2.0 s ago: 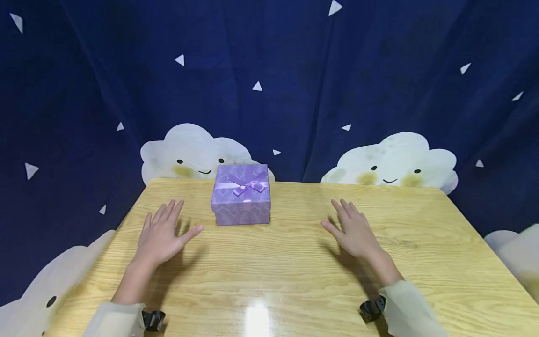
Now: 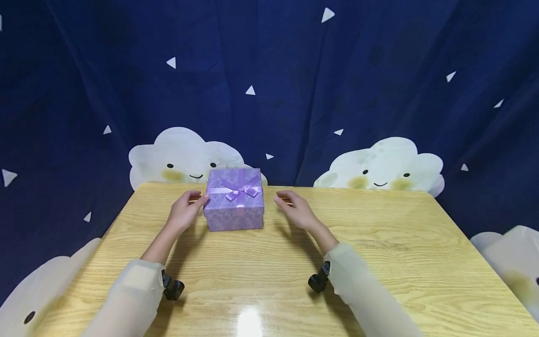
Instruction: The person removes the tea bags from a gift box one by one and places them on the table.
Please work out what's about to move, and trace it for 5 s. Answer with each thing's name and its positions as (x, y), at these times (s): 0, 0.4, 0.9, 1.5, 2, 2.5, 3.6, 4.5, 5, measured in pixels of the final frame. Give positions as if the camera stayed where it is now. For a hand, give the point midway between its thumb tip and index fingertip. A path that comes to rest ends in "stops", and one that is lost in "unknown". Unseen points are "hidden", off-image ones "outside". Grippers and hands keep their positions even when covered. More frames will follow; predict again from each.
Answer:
purple gift box lid with bow: (234, 189) (234, 189) (234, 190) (234, 189) (237, 193) (241, 200) (254, 218) (274, 233) (280, 237)
purple gift box base: (235, 220) (235, 220) (235, 221) (235, 220) (238, 225) (242, 234) (254, 257) (273, 274) (278, 278)
left hand: (206, 192) (207, 190) (208, 187) (213, 190) (216, 194) (219, 201) (230, 218) (245, 231) (248, 236)
right hand: (279, 196) (271, 191) (266, 187) (261, 190) (264, 194) (272, 201) (288, 221) (307, 236) (312, 239)

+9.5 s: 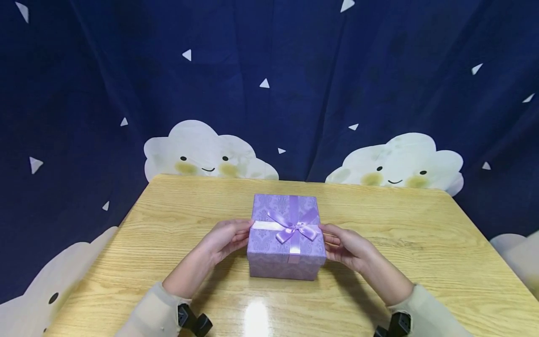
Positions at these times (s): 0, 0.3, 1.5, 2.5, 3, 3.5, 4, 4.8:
purple gift box lid with bow: (286, 226) (286, 225) (288, 220) (277, 216) (270, 215) (259, 214) (246, 214) (225, 211)
left hand: (256, 224) (256, 223) (257, 219) (245, 214) (238, 214) (228, 214) (215, 212) (196, 212)
right hand: (321, 227) (321, 227) (323, 223) (312, 217) (307, 214) (297, 214) (285, 214) (262, 211)

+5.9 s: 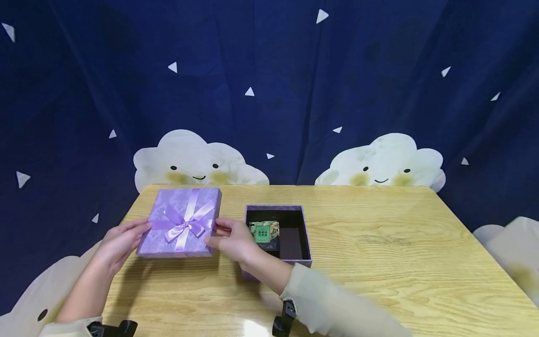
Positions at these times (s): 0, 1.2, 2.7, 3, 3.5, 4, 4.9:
purple gift box lid with bow: (182, 222) (184, 239) stops
left hand: (153, 222) (161, 238) (183, 220) (194, 218) (213, 219) (231, 222) (247, 230)
right hand: (212, 231) (203, 249) (209, 227) (222, 222) (255, 215) (271, 216) (276, 225)

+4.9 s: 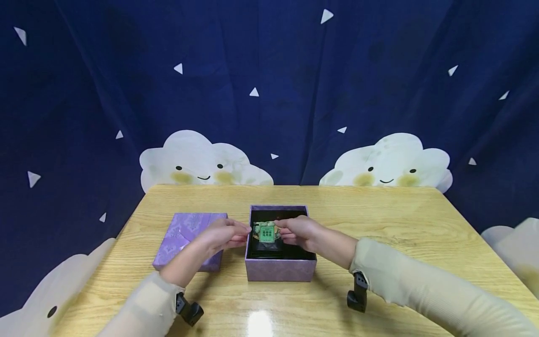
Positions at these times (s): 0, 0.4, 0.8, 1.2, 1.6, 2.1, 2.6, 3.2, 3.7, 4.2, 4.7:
black tea bag with green label: (267, 235) (267, 234) (265, 234) (260, 231) (256, 230) (255, 229) (256, 226) (263, 229) (270, 230) (278, 224) (292, 212)
right hand: (280, 225) (281, 227) (278, 226) (278, 221) (273, 219) (263, 225) (269, 222) (276, 226) (282, 228) (292, 219) (307, 209)

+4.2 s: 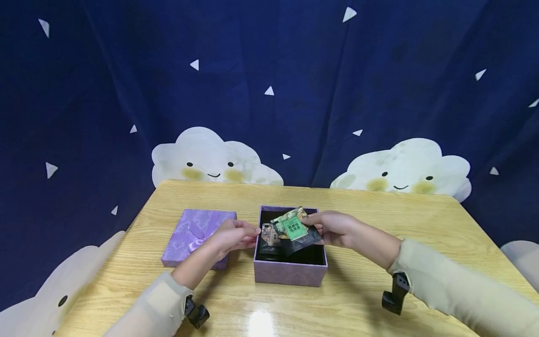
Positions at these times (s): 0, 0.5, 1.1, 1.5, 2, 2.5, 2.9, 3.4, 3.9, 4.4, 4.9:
black tea bag with green label: (296, 230) (310, 219) (329, 208) (335, 205) (333, 201) (331, 212) stops
right hand: (303, 222) (320, 213) (339, 207) (344, 205) (343, 200) (338, 209) (339, 214) (343, 213) stops

